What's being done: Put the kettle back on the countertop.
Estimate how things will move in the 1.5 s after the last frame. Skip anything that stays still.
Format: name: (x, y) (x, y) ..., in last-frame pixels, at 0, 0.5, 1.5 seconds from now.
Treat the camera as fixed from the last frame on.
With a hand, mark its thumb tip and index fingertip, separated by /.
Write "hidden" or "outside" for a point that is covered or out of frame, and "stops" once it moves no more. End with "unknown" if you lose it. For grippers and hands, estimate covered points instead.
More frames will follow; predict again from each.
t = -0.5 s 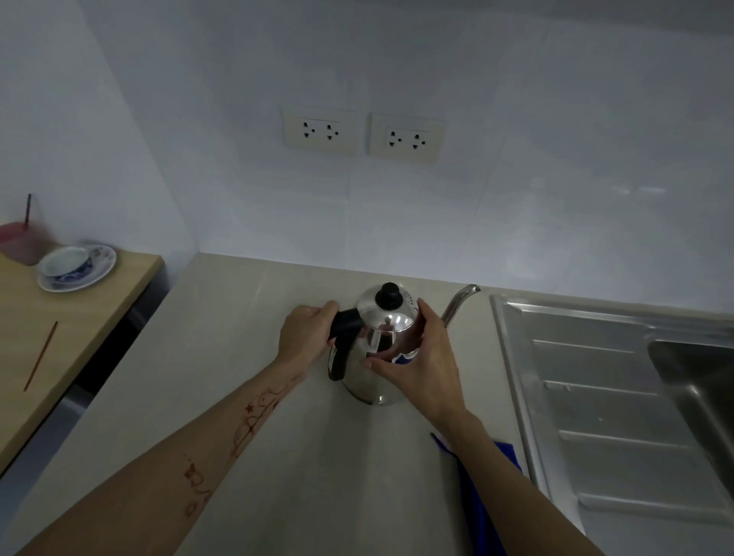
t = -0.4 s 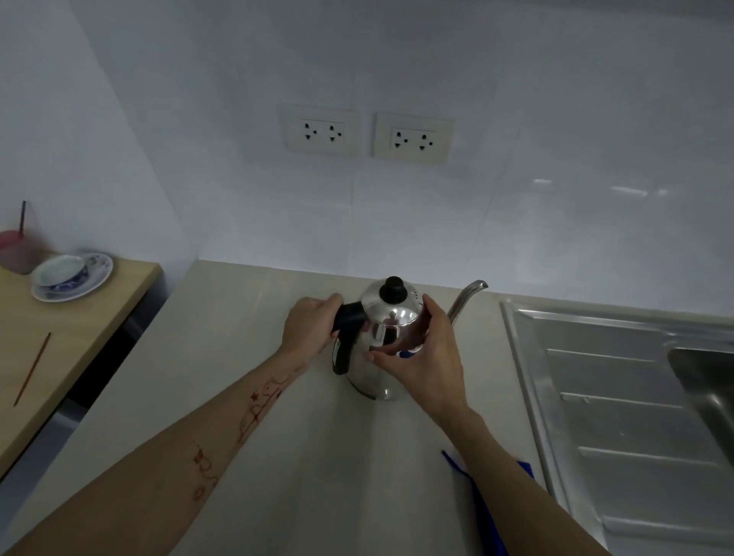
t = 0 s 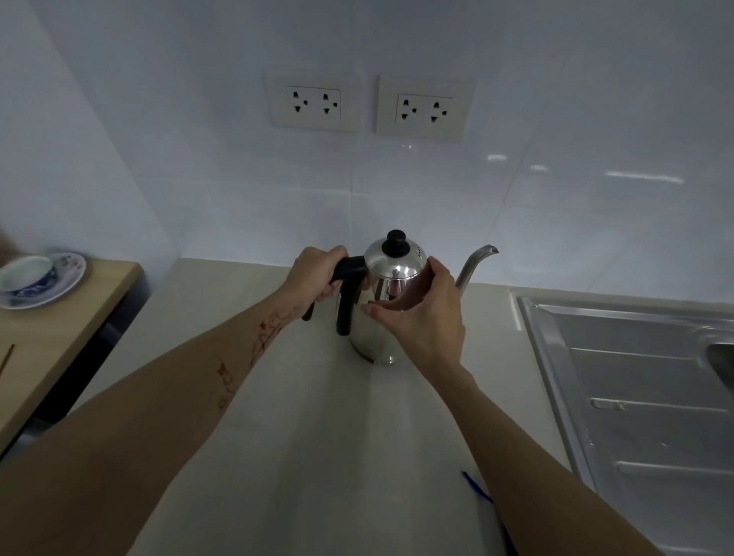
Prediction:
stainless steel gooseneck kettle: (390, 298) (391, 281) (391, 283)
left hand: (345, 256)/(344, 278) (353, 240)/(350, 261) (341, 232)/(342, 251)
right hand: (362, 306)/(426, 257) (365, 283)/(429, 247) (364, 288)/(420, 257)

